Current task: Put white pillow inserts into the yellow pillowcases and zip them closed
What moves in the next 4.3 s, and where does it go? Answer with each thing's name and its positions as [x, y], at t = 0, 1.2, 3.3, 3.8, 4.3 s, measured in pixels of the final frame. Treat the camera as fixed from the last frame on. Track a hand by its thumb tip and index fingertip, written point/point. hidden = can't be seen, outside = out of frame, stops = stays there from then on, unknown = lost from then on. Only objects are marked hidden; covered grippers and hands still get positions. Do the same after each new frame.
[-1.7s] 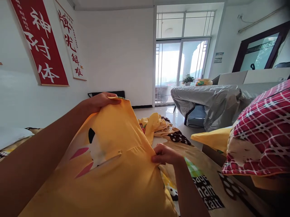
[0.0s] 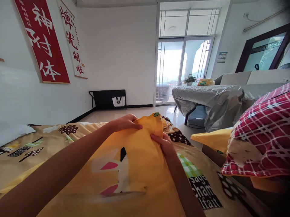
yellow pillow with cartoon-print pillowcase: [113, 181] [108, 181] [62, 188] [65, 180] [66, 184]
left hand: [144, 129]/[140, 131] [147, 135]/[145, 137] unknown
right hand: [151, 135]/[149, 133] [155, 129]/[154, 133] [139, 149]/[137, 155] [126, 158]/[128, 162] [123, 161]/[123, 168]

